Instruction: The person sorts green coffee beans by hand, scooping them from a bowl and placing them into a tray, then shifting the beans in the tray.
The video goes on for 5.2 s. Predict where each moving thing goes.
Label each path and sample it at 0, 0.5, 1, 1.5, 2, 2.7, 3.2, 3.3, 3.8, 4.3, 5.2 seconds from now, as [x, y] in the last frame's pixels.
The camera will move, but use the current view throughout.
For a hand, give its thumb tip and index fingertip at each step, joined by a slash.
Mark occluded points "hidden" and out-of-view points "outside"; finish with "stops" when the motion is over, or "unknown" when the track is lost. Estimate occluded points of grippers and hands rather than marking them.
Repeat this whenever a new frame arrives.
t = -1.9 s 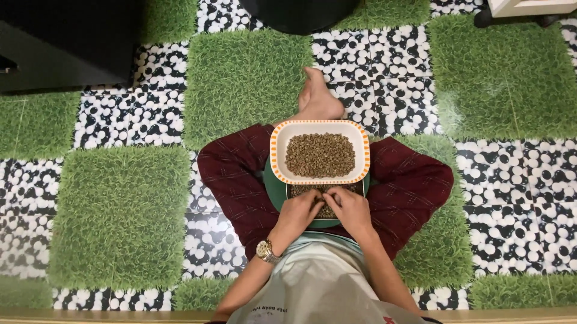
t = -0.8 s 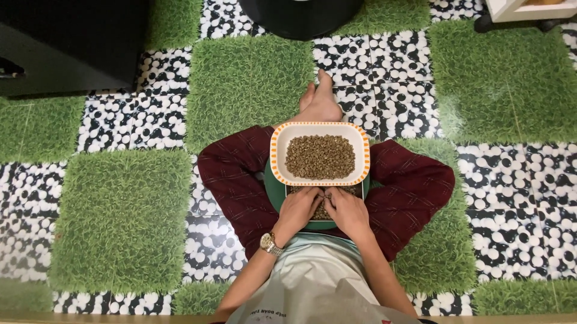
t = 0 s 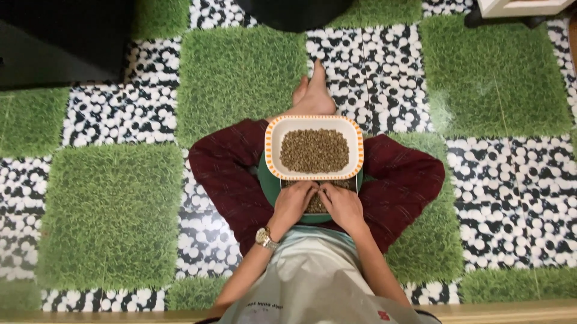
left hand: [313, 190]/[316, 188] [311, 193]/[314, 191] [312, 192]/[314, 190] [313, 192]/[316, 193] [313, 191]/[315, 192] [309, 188]/[310, 185] [298, 184]/[301, 180] [297, 182]/[300, 178] [301, 183]/[305, 172] [306, 186]/[306, 175] [314, 193]/[312, 190]
right hand: [322, 193]/[323, 190] [320, 192]/[321, 190] [319, 190]/[321, 190] [320, 190]/[322, 192] [320, 191]/[323, 195] [328, 168]/[328, 174] [319, 189]/[319, 183] [318, 198]/[317, 193] [316, 202]/[317, 192] [316, 199]/[317, 197] [319, 190]/[319, 189]

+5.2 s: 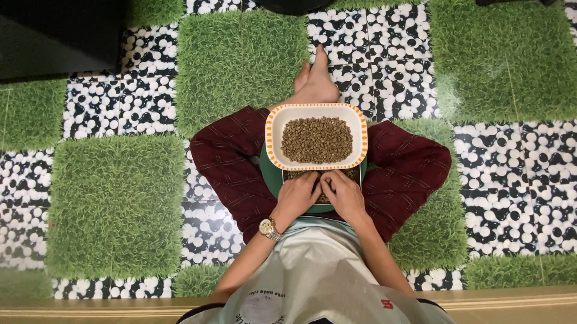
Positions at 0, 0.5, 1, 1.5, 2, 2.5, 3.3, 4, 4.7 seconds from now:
left hand: [319, 183]/[316, 180] [319, 186]/[319, 179] [321, 186]/[320, 184] [320, 192]/[320, 185] [321, 190]/[319, 187] [321, 195]/[317, 185] [322, 202]/[327, 196] [318, 193]/[330, 187] [322, 194]/[323, 187]
right hand: [323, 180]/[324, 179] [326, 177]/[325, 176] [329, 177]/[329, 175] [323, 186]/[325, 178] [324, 190]/[325, 179] [327, 188]/[324, 183] [336, 173]/[335, 170] [329, 199]/[332, 194] [327, 197]/[328, 192]

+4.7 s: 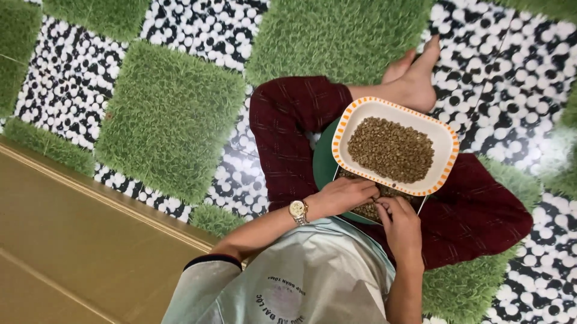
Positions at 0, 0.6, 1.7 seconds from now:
left hand: [372, 200]/[375, 192] [362, 216]/[375, 210] [377, 210]/[380, 208]
right hand: [377, 206]/[380, 202] [403, 191]/[407, 184] [440, 44]/[452, 45]

